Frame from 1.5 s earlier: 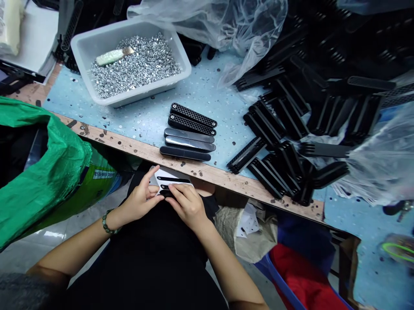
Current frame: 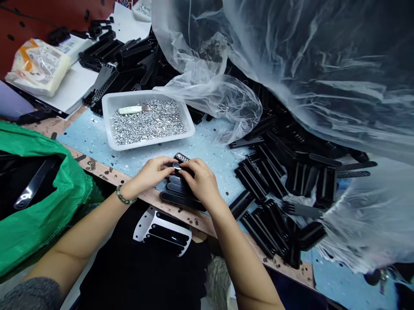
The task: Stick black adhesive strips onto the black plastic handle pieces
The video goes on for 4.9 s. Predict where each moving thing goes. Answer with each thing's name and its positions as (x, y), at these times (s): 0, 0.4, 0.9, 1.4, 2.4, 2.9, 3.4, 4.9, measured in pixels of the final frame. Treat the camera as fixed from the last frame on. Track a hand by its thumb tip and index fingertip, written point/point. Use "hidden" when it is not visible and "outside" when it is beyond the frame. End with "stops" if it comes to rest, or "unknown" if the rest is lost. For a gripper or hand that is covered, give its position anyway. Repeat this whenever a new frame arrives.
white backing sheet of black strips: (163, 230) (163, 230) (163, 230) (163, 230) (166, 229) (164, 221) (164, 230) (164, 230)
black adhesive strip: (168, 233) (168, 233) (168, 233) (168, 233) (168, 233) (169, 224) (191, 166) (191, 170)
left hand: (175, 169)/(179, 162) (179, 168)/(179, 166) (176, 170)/(178, 167) (176, 171)/(178, 170) (149, 241)/(146, 238) (156, 227)/(157, 230) (163, 167)/(169, 160) (183, 166)/(182, 165)
right hand: (181, 170)/(179, 167) (181, 171)/(179, 168) (201, 177)/(199, 176) (202, 175)/(200, 177) (195, 202)/(190, 192) (179, 232)/(171, 224) (188, 166)/(189, 164) (205, 168)/(200, 170)

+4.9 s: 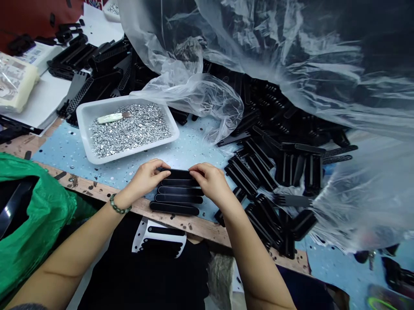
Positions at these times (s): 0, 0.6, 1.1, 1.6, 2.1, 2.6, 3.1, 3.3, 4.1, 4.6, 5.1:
white backing sheet of black strips: (160, 237) (160, 237) (160, 237) (160, 237) (159, 239) (154, 231) (157, 239) (157, 239) (157, 239) (157, 239) (151, 236)
set of five black plastic handles: (178, 191) (178, 191) (190, 192) (193, 181) (173, 185) (179, 184) stops
black adhesive strip: hidden hidden hidden hidden hidden (163, 232) (173, 199) (168, 194) (174, 197) (177, 200) (171, 201)
left hand: (170, 171)/(169, 170) (170, 170)/(169, 170) (184, 210)/(195, 170) (202, 199)/(191, 155) (139, 236)/(137, 223) (149, 240)/(152, 243) (141, 212)/(146, 201) (151, 200)/(157, 190) (159, 201)/(157, 197) (150, 210)/(147, 203) (150, 238)/(152, 240)
right hand: (192, 171)/(189, 173) (197, 168)/(199, 168) (207, 175)/(199, 169) (188, 214)/(206, 165) (175, 212)/(177, 174) (162, 246)/(153, 237) (167, 209)/(165, 204) (162, 203)/(160, 200) (186, 206)/(184, 204) (187, 212)/(195, 205) (159, 241)/(151, 229)

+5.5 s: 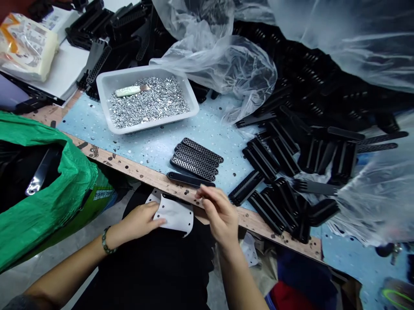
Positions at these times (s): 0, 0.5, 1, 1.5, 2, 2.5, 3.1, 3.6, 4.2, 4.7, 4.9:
white backing sheet of black strips: (173, 214) (168, 208) (168, 208) (168, 208) (168, 208) (168, 208) (168, 208) (168, 208) (168, 208) (165, 218) (164, 223)
black adhesive strip: (204, 198) (183, 162) (182, 160) (185, 163) (190, 164) (191, 165) (192, 166) (192, 166) (190, 173) stops
black adhesive strip: hidden hidden hidden hidden hidden hidden hidden hidden hidden (172, 209) (170, 220)
left hand: (163, 217)/(161, 214) (171, 161)/(176, 155) (170, 161)/(175, 156) (176, 160)/(174, 160) (178, 161)/(178, 159) (178, 162)/(177, 162) (175, 163)/(176, 162) (177, 164)/(177, 164) (160, 173)/(159, 168) (162, 219)/(166, 210) (159, 228)/(158, 226)
right hand: (201, 198)/(197, 186) (183, 164)/(179, 162) (181, 163)/(177, 161) (191, 170)/(195, 162) (201, 173)/(199, 172) (204, 166)/(198, 159) (204, 170)/(205, 170) (203, 169)/(208, 169) (201, 154)/(200, 146) (175, 220)/(170, 211) (169, 222)/(166, 214)

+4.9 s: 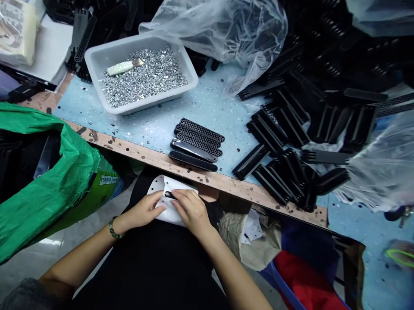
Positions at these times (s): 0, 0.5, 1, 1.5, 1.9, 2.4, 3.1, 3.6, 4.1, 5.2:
white backing sheet of black strips: (171, 201) (179, 198) (176, 192) stops
black adhesive strip: (176, 197) (225, 168) (228, 141) (193, 139) (194, 139) (195, 142) (192, 140) (197, 142) stops
left hand: (166, 206)/(164, 205) (169, 199)/(169, 194) (175, 144)/(177, 143) (178, 136)/(179, 134) (180, 137)/(184, 133) (183, 141)/(188, 138) (185, 139)/(187, 139) (185, 140)/(186, 140) (184, 143)/(186, 143) (162, 153)/(161, 149)
right hand: (175, 200)/(172, 192) (234, 161)/(229, 163) (230, 127)/(227, 131) (190, 139)/(185, 137) (188, 138)/(183, 137) (193, 139)/(188, 136) (189, 142)/(184, 140) (210, 147)/(209, 145) (207, 151)/(213, 147) (232, 177)/(237, 160)

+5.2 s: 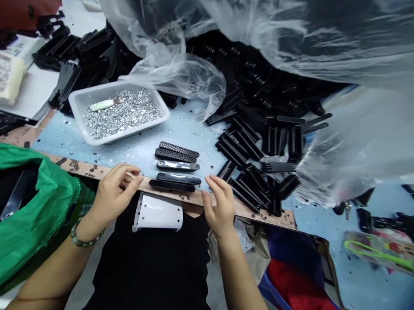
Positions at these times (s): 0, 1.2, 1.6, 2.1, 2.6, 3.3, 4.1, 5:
white backing sheet of black strips: (158, 213) (162, 212) (158, 211) (158, 211) (158, 211) (158, 211) (158, 211) (157, 204)
black adhesive strip: hidden (202, 200) (173, 159) (169, 153) (168, 154) (173, 158) stops
left hand: (142, 177)/(141, 173) (150, 220)/(151, 219) (151, 158)/(154, 148) (159, 154)/(163, 149) (161, 154)/(162, 152) (163, 156)/(164, 157) (150, 158)/(149, 152) (147, 217)/(149, 221)
right hand: (205, 193)/(206, 178) (201, 195)/(194, 191) (169, 156)/(166, 155) (165, 152)/(163, 152) (164, 154)/(163, 152) (183, 157)/(181, 157) (186, 153)/(183, 146) (160, 213)/(155, 212)

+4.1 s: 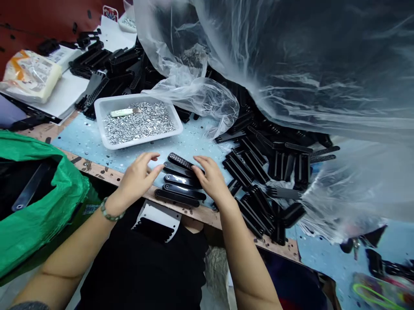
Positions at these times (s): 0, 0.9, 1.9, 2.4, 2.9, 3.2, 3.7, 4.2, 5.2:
white backing sheet of black strips: (157, 221) (158, 213) (158, 220) stops
black adhesive strip: hidden (159, 219) (161, 216) (192, 165) (181, 158) (181, 157) (181, 160) (178, 160) (184, 162)
left hand: (161, 167)/(159, 160) (148, 225)/(148, 230) (152, 210)/(147, 219) (158, 161)/(164, 155) (173, 157)/(177, 154) (175, 156)/(176, 156) (172, 160)/(177, 157) (170, 161)/(178, 157) (175, 158)/(175, 158)
right hand: (195, 167)/(192, 159) (161, 223)/(156, 221) (164, 224)/(161, 224) (190, 165)/(188, 163) (179, 157)/(176, 156) (177, 158)/(175, 158) (182, 162)/(179, 157) (181, 163)/(178, 158) (195, 162)/(191, 163)

